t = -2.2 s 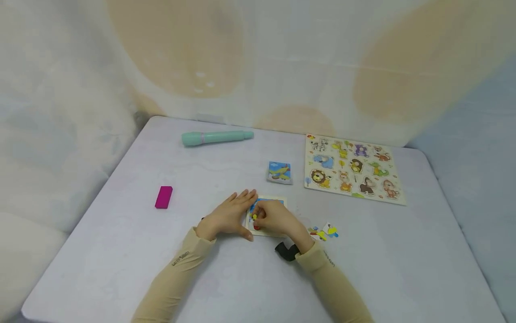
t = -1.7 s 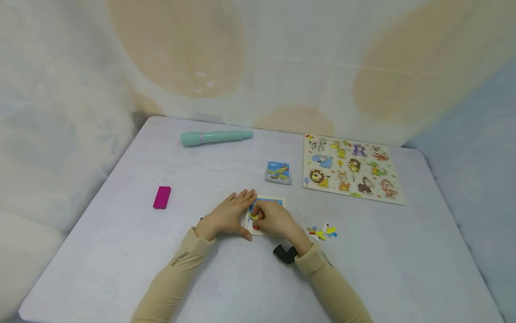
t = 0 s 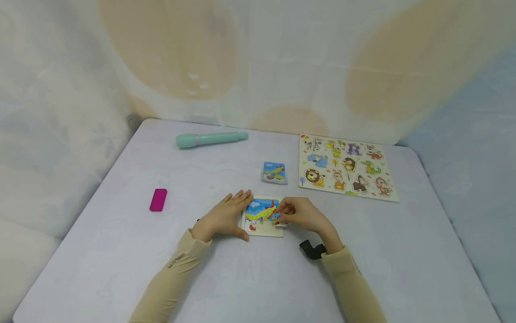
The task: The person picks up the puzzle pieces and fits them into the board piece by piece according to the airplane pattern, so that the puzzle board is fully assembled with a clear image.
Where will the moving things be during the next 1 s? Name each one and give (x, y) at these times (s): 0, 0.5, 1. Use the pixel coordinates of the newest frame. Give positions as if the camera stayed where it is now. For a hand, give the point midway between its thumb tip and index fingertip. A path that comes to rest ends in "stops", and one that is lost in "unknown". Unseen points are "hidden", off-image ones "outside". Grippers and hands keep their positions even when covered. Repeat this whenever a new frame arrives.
white and yellow edge puzzle piece: (281, 223) (262, 225) (261, 225)
right hand: (279, 217) (262, 223) (262, 224)

